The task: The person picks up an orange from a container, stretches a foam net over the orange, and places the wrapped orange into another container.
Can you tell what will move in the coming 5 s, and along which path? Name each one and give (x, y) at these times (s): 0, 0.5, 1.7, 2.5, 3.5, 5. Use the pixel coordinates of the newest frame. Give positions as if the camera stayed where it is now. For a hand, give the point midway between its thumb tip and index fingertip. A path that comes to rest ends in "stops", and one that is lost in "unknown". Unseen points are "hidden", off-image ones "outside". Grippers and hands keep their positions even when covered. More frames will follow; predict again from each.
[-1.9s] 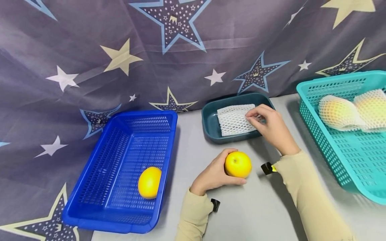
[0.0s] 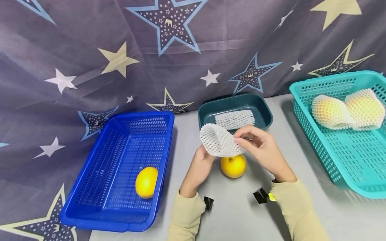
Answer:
white foam net sleeve: (221, 141) (233, 144) (243, 152) (236, 145) (233, 153) (234, 159)
left hand: (214, 139) (208, 140) (215, 151) (217, 148) (218, 159) (218, 165)
right hand: (231, 139) (231, 139) (228, 143) (234, 138) (238, 144) (239, 151)

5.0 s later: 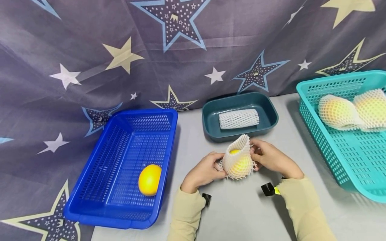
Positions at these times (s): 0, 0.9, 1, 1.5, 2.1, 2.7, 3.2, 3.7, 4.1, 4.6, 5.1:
orange: (238, 164) (238, 163) (238, 164) (238, 162) (239, 163) (237, 161) (236, 160) (236, 150) (236, 144) (235, 142) (244, 143)
white foam net sleeve: (238, 159) (237, 163) (237, 163) (237, 162) (237, 163) (236, 161) (236, 160) (237, 150) (237, 144) (236, 142) (243, 143)
left hand: (222, 164) (220, 162) (220, 162) (220, 160) (226, 163) (225, 164) (224, 163) (227, 155) (226, 145) (224, 144) (231, 145)
right hand: (243, 150) (243, 153) (242, 153) (244, 150) (241, 152) (238, 153) (230, 159) (229, 150) (231, 143) (231, 141) (236, 141)

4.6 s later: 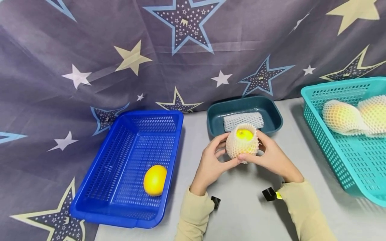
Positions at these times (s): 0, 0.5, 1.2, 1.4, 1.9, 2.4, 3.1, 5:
orange: (242, 143) (249, 144) (282, 135) (292, 135) (320, 136) (332, 137) (354, 133) hidden
white foam net sleeve: (242, 144) (249, 145) (282, 136) (292, 135) (319, 136) (331, 137) (354, 133) hidden
left hand: (231, 145) (237, 146) (267, 139) (275, 139) (301, 140) (314, 148) (343, 167) (342, 167)
right hand: (236, 143) (242, 143) (274, 135) (282, 134) (308, 134) (322, 134) (343, 131) unknown

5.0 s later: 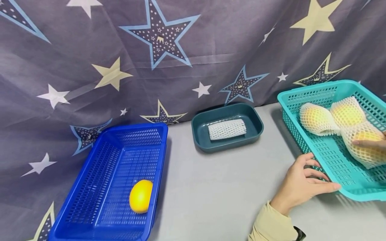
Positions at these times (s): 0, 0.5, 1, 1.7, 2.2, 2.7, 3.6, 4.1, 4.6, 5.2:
left hand: (317, 166) (316, 165) (315, 165) (271, 155) (236, 159) (218, 164) (173, 151) (142, 153) (140, 168) (149, 188)

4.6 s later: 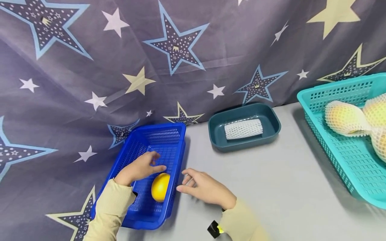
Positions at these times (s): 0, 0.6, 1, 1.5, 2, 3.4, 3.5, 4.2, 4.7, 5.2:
orange: (160, 187) (161, 188) (160, 189) (159, 189) (154, 171) (196, 160) (202, 161) (232, 162) (243, 168) (241, 171)
left hand: (159, 162) (167, 180) (163, 182) (162, 184) (154, 166) (197, 156) (202, 157) (231, 158) (242, 165) (240, 170)
right hand: (175, 179) (168, 180) (167, 181) (167, 181) (168, 181) (194, 160) (199, 160) (228, 163) (236, 169) (238, 171)

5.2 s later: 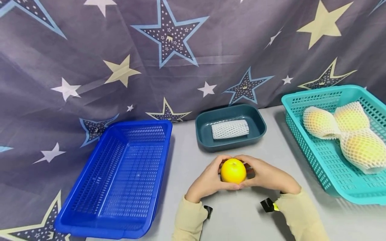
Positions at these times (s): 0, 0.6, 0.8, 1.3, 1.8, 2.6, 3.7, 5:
white foam net sleeve: (230, 129) (230, 129) (230, 129) (230, 129) (228, 129) (231, 127) (225, 138) (217, 147)
left hand: (231, 171) (232, 173) (232, 172) (231, 171) (231, 171) (231, 170) (222, 153) (219, 151)
right hand: (229, 171) (232, 172) (233, 170) (233, 136) (231, 127) (237, 126) (231, 146) (232, 145)

